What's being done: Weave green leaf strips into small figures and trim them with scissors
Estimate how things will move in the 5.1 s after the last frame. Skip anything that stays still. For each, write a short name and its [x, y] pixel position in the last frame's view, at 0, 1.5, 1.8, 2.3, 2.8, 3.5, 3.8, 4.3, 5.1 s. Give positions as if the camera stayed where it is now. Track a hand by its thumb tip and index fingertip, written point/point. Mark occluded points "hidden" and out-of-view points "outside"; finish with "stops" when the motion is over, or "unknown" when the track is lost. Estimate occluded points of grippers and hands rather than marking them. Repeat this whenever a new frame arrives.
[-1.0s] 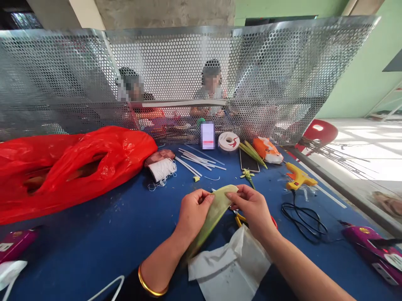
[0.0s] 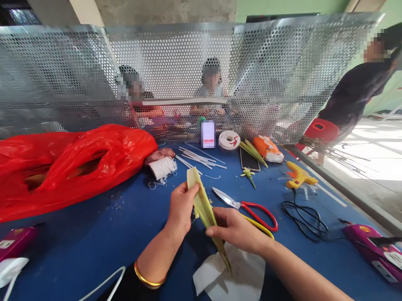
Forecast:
wide green leaf: [206, 213] [222, 238] [218, 238] [216, 234] [218, 234] [218, 233] [220, 235] stops
left hand: [202, 184]/[200, 186] [221, 201]/[223, 205] [223, 202]/[223, 205] [220, 205]/[223, 205] [220, 205]/[222, 206] [222, 204]/[222, 205] [222, 204]/[225, 204] [219, 206]/[225, 208] [225, 208]/[225, 206]
right hand: [204, 232]/[212, 230] [220, 205]/[226, 212] [220, 204]/[226, 210] [219, 203]/[224, 209] [220, 205]/[226, 209] [221, 206]/[227, 210] [224, 205]/[228, 209] [225, 205]/[230, 209] [222, 207]/[227, 211]

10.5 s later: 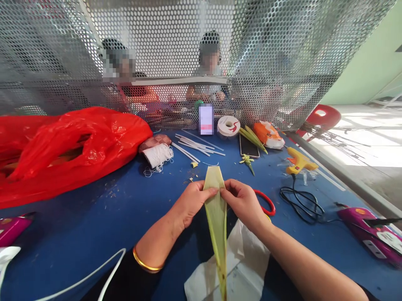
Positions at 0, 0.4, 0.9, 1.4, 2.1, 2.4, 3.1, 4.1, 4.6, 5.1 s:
wide green leaf: [217, 222] [220, 224] [222, 224] [222, 225] [222, 226] [224, 227] [215, 218] [218, 199] [214, 193] [213, 188]
left hand: [223, 189]/[224, 188] [220, 187]/[220, 184] [223, 188]/[223, 187] [217, 180]/[219, 187] [221, 186]/[223, 189] [222, 185]/[224, 191] [211, 176]/[210, 185] [219, 184]/[220, 186] stops

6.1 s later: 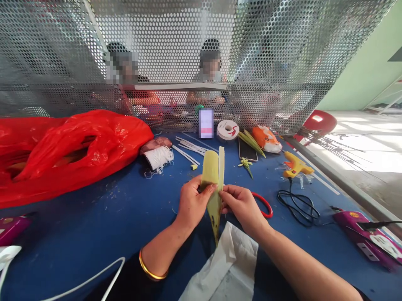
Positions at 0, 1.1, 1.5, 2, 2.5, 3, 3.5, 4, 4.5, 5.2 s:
wide green leaf: [212, 189] [215, 179] [219, 183] [220, 184] [209, 182] [206, 184] [206, 182] [207, 180] [205, 175] [209, 171]
narrow green leaf strip: [221, 173] [229, 166] [228, 165] [229, 164] [220, 166] [217, 169] [216, 168] [218, 170] [218, 173] [220, 173]
spool of white string: [159, 157] [159, 157] [159, 156] [172, 150] stops
left hand: [215, 184]/[215, 187] [191, 164]/[196, 159] [161, 165]/[150, 153] [178, 157]/[159, 143] [211, 191]/[213, 193] [218, 194]/[214, 193] [214, 192]/[213, 192] [217, 193]/[215, 193] [211, 190]/[210, 192] [214, 193]/[213, 194]
right hand: [216, 192]/[219, 200] [220, 187]/[223, 198] [221, 190]/[223, 199] [222, 188]/[224, 199] [214, 193]/[216, 203] [212, 198]/[214, 205] [213, 193]/[215, 201] [213, 191]/[218, 199] [209, 199]/[212, 206] [211, 194]/[215, 202]

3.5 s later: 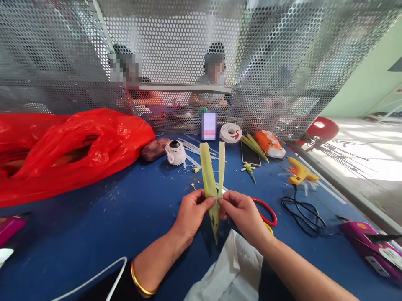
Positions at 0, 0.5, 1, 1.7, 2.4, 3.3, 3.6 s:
wide green leaf: [210, 186] [212, 184] [209, 178] [214, 174] [211, 171] [211, 168] [197, 161]
narrow green leaf strip: [221, 172] [223, 174] [223, 177] [225, 177] [224, 183] [224, 190] [224, 189]

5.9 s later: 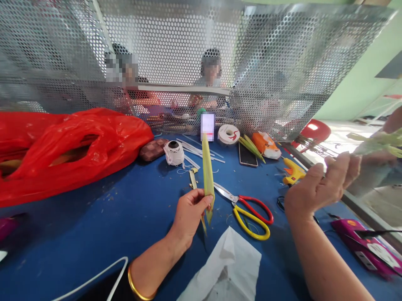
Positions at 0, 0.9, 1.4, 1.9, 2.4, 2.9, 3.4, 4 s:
wide green leaf: [208, 177] [209, 177] [213, 179] [219, 213] [218, 218] stops
small woven leaf figure: hidden [286, 151] [271, 163] [255, 175] stops
left hand: [215, 195]/[214, 199] [216, 197]/[214, 200] [219, 200]/[217, 203] [225, 202]/[217, 202] [217, 197]/[218, 200] [217, 198]/[216, 202] [217, 199]/[215, 204] [215, 201]/[214, 206]

